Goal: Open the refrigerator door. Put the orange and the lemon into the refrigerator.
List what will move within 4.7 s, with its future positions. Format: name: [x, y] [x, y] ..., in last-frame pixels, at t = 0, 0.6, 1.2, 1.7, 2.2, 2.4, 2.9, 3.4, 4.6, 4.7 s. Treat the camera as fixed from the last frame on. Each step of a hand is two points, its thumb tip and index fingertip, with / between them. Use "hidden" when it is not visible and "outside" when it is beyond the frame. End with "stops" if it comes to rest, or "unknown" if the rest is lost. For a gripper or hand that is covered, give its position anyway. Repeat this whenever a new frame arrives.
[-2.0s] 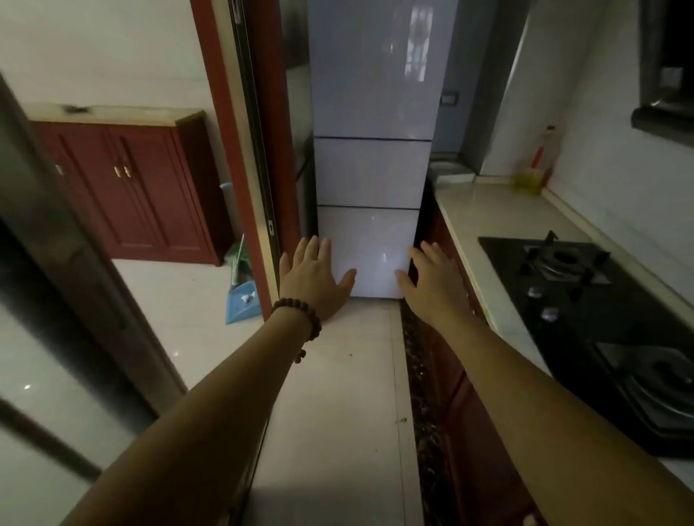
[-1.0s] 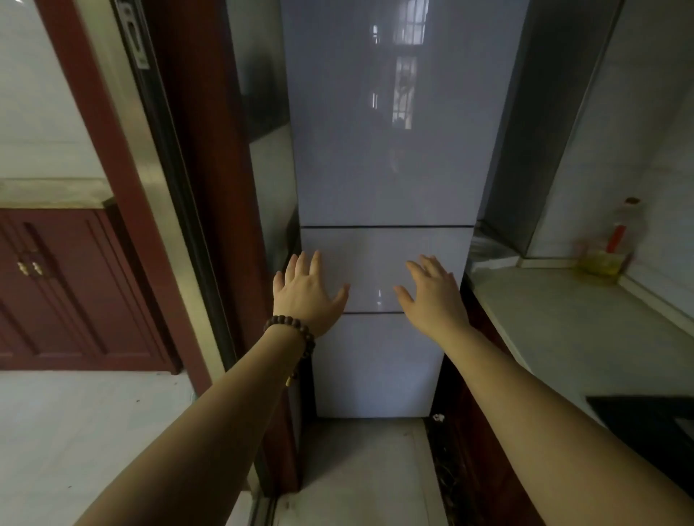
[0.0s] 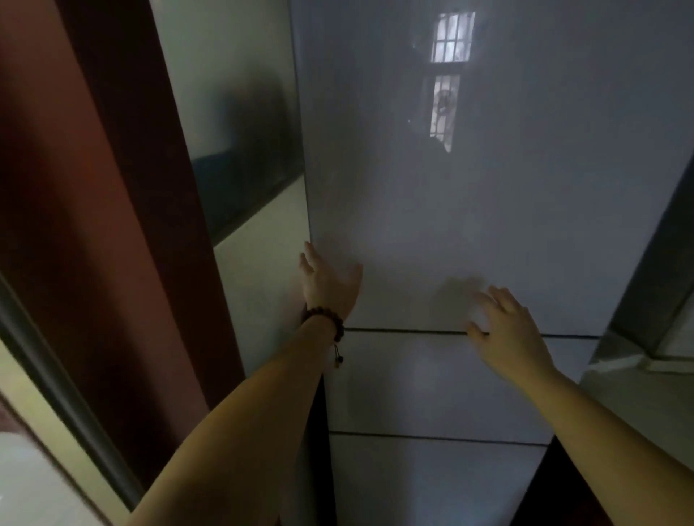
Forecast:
upper refrigerator door: [477, 163] [477, 158] [581, 199] outside outside outside outside outside stops
left hand: [362, 264]/[305, 244] [357, 250]/[314, 249] [465, 466]/[415, 442] outside outside outside outside unknown
right hand: [468, 322]/[478, 293] [517, 358]/[530, 325] outside unknown

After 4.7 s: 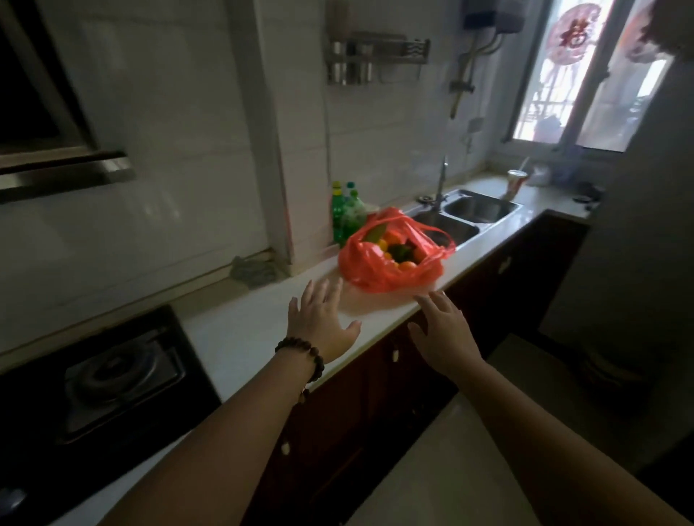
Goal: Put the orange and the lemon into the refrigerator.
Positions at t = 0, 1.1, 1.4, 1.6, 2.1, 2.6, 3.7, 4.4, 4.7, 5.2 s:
large orange: [407, 266] [407, 266] [407, 266] [407, 266] [403, 267] [395, 244] [329, 353] hidden hidden hidden
yellow lemon: hidden [391, 244] [391, 244] [391, 244] [391, 244] hidden [332, 316] outside hidden hidden
left hand: [358, 316]/[337, 274] [392, 241]/[375, 225] [388, 240]/[370, 227] [397, 237]/[383, 227] [414, 268]/[382, 267] [406, 248]/[376, 245] [335, 342]/[286, 374] unknown
right hand: [408, 324]/[413, 291] [417, 247]/[416, 236] [413, 242]/[406, 232] [406, 238]/[395, 232] [387, 258]/[373, 250] [383, 255]/[373, 256] [340, 329]/[315, 312] outside unknown

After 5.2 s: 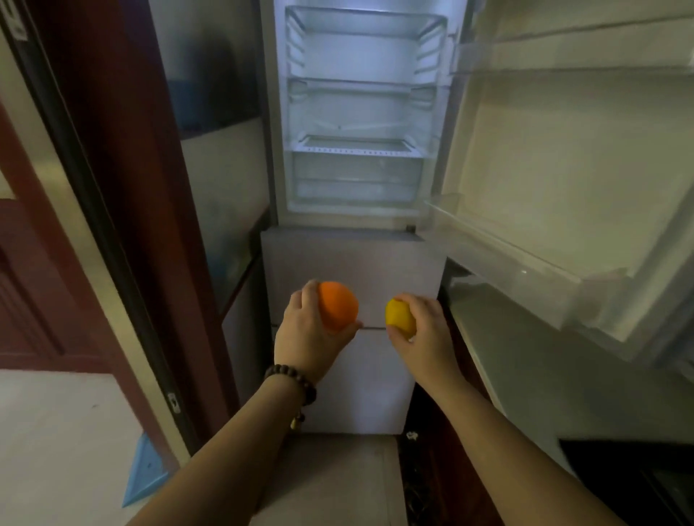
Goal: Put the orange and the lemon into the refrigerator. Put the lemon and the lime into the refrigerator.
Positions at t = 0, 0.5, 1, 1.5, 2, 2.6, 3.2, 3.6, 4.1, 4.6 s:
large orange: [334, 305] [326, 205] [326, 138] [327, 122] [319, 129] [319, 122] [313, 131] stops
yellow lemon: [400, 316] [366, 202] [361, 130] [349, 128] [340, 131] stops
left hand: [361, 321]/[318, 278] [340, 214]/[314, 186] [333, 150]/[324, 120] [335, 127]/[323, 108] [326, 132]/[309, 120] [327, 124]/[318, 115] [337, 165]/[328, 151] [366, 231]/[360, 209] [529, 401]/[534, 351] unknown
right hand: [387, 326]/[394, 296] [361, 212]/[370, 192] [357, 136]/[362, 121] [346, 133]/[349, 121] [340, 133]/[343, 125] [345, 137]/[348, 121] [346, 173]/[355, 159] [379, 237]/[391, 222] [566, 432]/[607, 415] unknown

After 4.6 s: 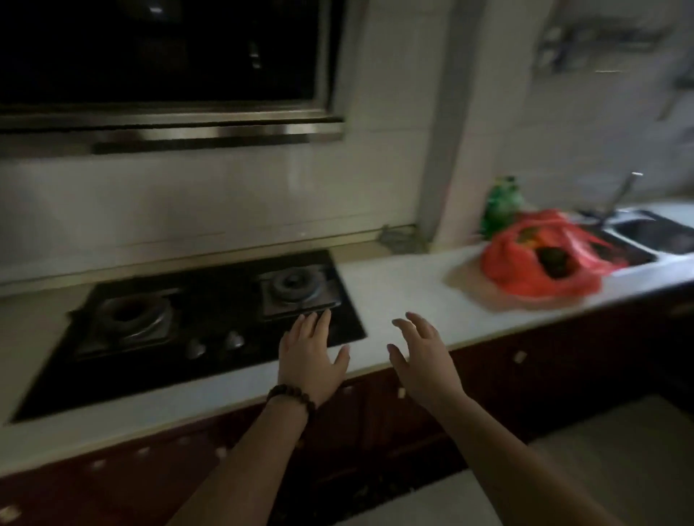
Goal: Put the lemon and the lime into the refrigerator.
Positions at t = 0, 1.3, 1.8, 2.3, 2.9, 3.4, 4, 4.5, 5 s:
yellow lemon: hidden [542, 242] [527, 264] [529, 260] [490, 244] [389, 345] outside outside hidden
dark green lime: hidden [566, 242] [555, 261] [551, 257] [508, 234] [413, 311] [117, 436] outside hidden
left hand: [347, 339]/[325, 304] [559, 258]/[550, 241] [541, 272]/[527, 256] [537, 263]/[525, 249] [504, 246]/[487, 230] [409, 336]/[376, 330] [77, 524]/outside outside unknown
right hand: [389, 343]/[394, 317] [571, 264]/[573, 253] [555, 265]/[546, 257] [548, 261]/[542, 250] [509, 238]/[502, 223] [419, 323]/[395, 295] [123, 455]/[71, 427] outside unknown

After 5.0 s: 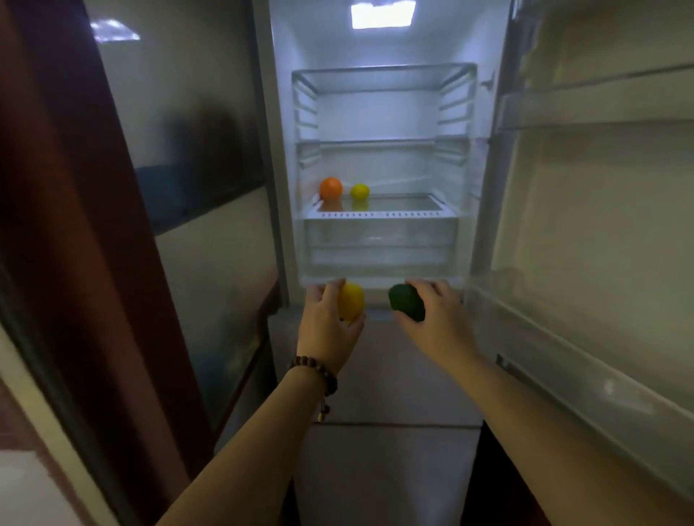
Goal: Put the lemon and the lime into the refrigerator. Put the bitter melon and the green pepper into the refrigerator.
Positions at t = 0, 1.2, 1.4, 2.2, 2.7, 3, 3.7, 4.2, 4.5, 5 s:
yellow lemon: [349, 300] [350, 191] [349, 191] [345, 194] [345, 194] [345, 194] hidden hidden hidden hidden
dark green lime: [407, 300] [369, 193] [368, 194] [371, 194] [371, 194] [371, 194] hidden hidden hidden hidden
left hand: [364, 311]/[342, 275] [350, 191]/[346, 185] [352, 191]/[347, 185] [353, 190]/[344, 185] [370, 264]/[361, 248] [443, 345]/[432, 316] unknown
right hand: [395, 310]/[406, 280] [367, 197]/[367, 185] [367, 198]/[364, 185] [373, 194]/[383, 181] [395, 268]/[407, 252] [459, 363]/[477, 339] unknown

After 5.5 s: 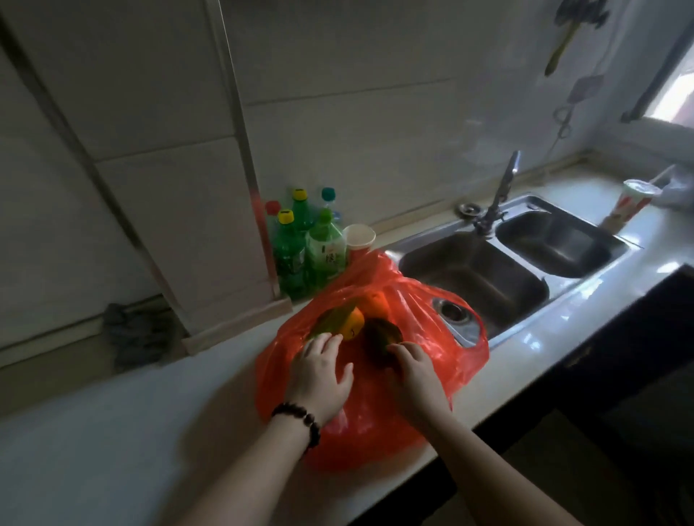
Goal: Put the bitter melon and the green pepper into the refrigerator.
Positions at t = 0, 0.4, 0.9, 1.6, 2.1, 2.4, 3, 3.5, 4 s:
bitter melon: [332, 320] [332, 320] [341, 294] [344, 300] [334, 305] [341, 275] [361, 294] [366, 283] [347, 334]
green pepper: [381, 337] [381, 337] [381, 337] [381, 337] [394, 341] [378, 310] [422, 255] [425, 236] [423, 295]
red plastic bag: [363, 363] [363, 363] [376, 335] [370, 358] [370, 358] [370, 358] [370, 358] [369, 362] [341, 413]
left hand: [352, 357]/[341, 328] [358, 319]/[338, 291] [351, 318]/[332, 281] [353, 332]/[327, 292] [338, 326]/[311, 303] [348, 299]/[316, 276] [368, 316]/[338, 286] [371, 310]/[334, 279] [354, 356]/[328, 344]
right hand: [389, 365]/[387, 340] [387, 335]/[378, 306] [375, 271]/[377, 238] [402, 347]/[377, 315] [400, 358]/[377, 322] [381, 326]/[365, 285] [420, 272]/[420, 225] [424, 254]/[423, 209] [425, 315]/[415, 265]

